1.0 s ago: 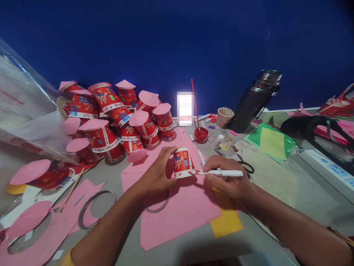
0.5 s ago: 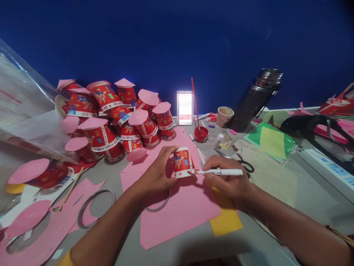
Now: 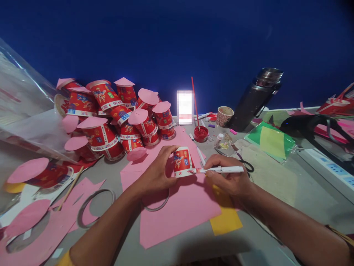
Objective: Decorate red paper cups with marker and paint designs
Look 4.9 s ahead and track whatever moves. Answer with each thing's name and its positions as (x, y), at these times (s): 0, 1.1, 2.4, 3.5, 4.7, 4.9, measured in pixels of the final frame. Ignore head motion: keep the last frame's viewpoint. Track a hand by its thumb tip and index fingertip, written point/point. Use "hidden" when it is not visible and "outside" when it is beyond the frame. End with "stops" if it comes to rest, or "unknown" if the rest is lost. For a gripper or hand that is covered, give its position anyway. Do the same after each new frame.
left hand: (190, 177)/(182, 149) (185, 177)/(182, 149) (180, 173)/(178, 147) stops

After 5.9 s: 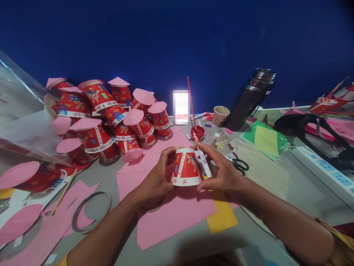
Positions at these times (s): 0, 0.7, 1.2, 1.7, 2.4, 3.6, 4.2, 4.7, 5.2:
red paper cup with white trim: (186, 167) (181, 161) stops
white acrylic marker with red tip: (202, 157) (220, 171) (219, 177) (218, 175) (219, 173) (220, 176) (222, 173) stops
left hand: (188, 184)/(180, 150) (181, 177)/(178, 146) (185, 176)/(178, 147) (183, 177)/(177, 148) (181, 177)/(177, 147) (184, 177)/(178, 148) (184, 177)/(179, 148) (182, 175)/(179, 147) (185, 176)/(179, 147)
right hand: (194, 192)/(194, 144) (205, 176)/(198, 164) (205, 178)/(199, 181) (202, 176)/(198, 180) (203, 173)/(200, 176) (207, 177)/(204, 182) (209, 174)/(206, 178) (211, 171)/(209, 176) (209, 174)/(207, 179)

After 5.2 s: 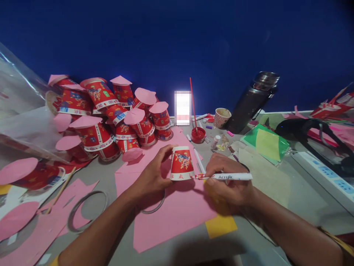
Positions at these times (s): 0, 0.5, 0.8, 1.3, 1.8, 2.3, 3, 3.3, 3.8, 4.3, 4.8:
red paper cup with white trim: (181, 163) (181, 163) (181, 162) (181, 162) (181, 161) (187, 167) (181, 163) stops
white acrylic marker with red tip: (223, 177) (225, 174) (223, 173) (223, 173) (231, 166) (208, 163) (234, 175) (223, 184) stops
left hand: (185, 178)/(179, 148) (183, 178)/(178, 147) (181, 177)/(177, 147) (183, 177)/(178, 147) (182, 176)/(175, 145) (190, 196)/(183, 150) (178, 179)/(178, 148) (184, 181)/(180, 150) (185, 182)/(179, 150) stops
right hand: (209, 177)/(208, 182) (210, 176)/(208, 179) (209, 174)/(208, 178) (208, 174)/(208, 178) (214, 165)/(209, 163) (194, 197)/(196, 146) (215, 175)/(203, 168) (204, 182)/(204, 186) stops

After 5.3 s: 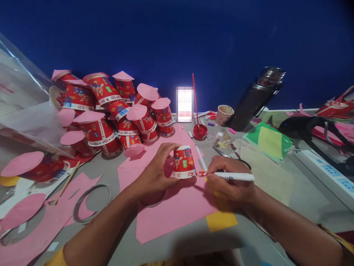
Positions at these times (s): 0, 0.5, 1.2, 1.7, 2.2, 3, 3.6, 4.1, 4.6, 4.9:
red paper cup with white trim: (184, 161) (184, 161) (179, 155) (178, 152) (176, 151) (174, 150) (174, 149) (177, 153) (178, 153) (174, 149)
white acrylic marker with red tip: (225, 176) (229, 167) (224, 161) (250, 123) (251, 124) (209, 116) (209, 119) stops
left hand: (191, 179)/(183, 148) (183, 176)/(182, 147) (176, 169)/(175, 142) (178, 163)/(169, 139) (178, 160)/(168, 139) (174, 160)/(165, 138) (176, 159)/(165, 138) (175, 166)/(171, 140) (173, 167)/(172, 141) (174, 161)/(166, 137)
right hand: (207, 173)/(208, 180) (212, 164)/(211, 166) (211, 159)/(207, 158) (240, 130)/(239, 117) (238, 125)/(235, 125) (200, 115)/(208, 121) (202, 112)/(210, 120) (225, 119)/(225, 126) (219, 148)/(218, 153) (221, 148)/(219, 151)

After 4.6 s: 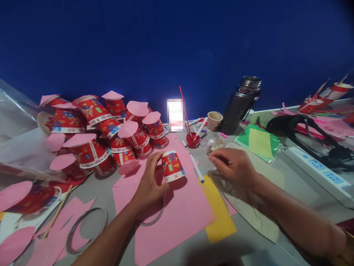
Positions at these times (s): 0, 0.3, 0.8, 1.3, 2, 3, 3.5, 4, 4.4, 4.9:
white marker with blue end: (196, 168) (196, 168) (197, 173) (205, 165) (205, 179) (203, 179) (205, 177) (204, 179) stops
left hand: (169, 180)/(166, 154) (169, 173)/(160, 151) (167, 178)/(161, 150) (172, 183)/(170, 154) (175, 182)/(170, 155) (170, 184)/(171, 156) stops
right hand: (211, 156)/(211, 161) (214, 155)/(212, 159) (198, 171)/(195, 171) (205, 157)/(202, 164) (196, 180)/(194, 182) (194, 180)/(192, 182) (195, 177)/(194, 180) (194, 181)/(192, 182) (194, 179)/(193, 182) (192, 182)/(191, 183)

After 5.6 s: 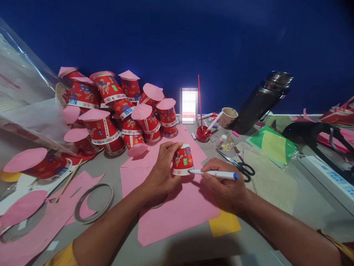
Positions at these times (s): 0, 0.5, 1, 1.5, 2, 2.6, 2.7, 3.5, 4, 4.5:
white marker with blue end: (215, 174) (219, 171) (216, 173) (217, 171) (217, 170) (216, 170) (216, 173) (213, 172) (221, 165) (226, 163)
left hand: (188, 173)/(184, 144) (185, 172)/(183, 144) (176, 173)/(184, 145) (177, 173)/(184, 146) (177, 172)/(184, 147) (177, 172)/(184, 146) (177, 173)/(184, 146) (178, 173)/(184, 146) (176, 171)/(183, 145) (175, 172)/(179, 142)
right hand: (202, 173)/(200, 176) (207, 170)/(206, 173) (205, 173)/(203, 176) (206, 171)/(204, 175) (205, 170)/(204, 174) (205, 171)/(203, 173) (204, 172)/(202, 175) (202, 172)/(201, 175) (209, 164)/(208, 167) (213, 161)/(212, 164)

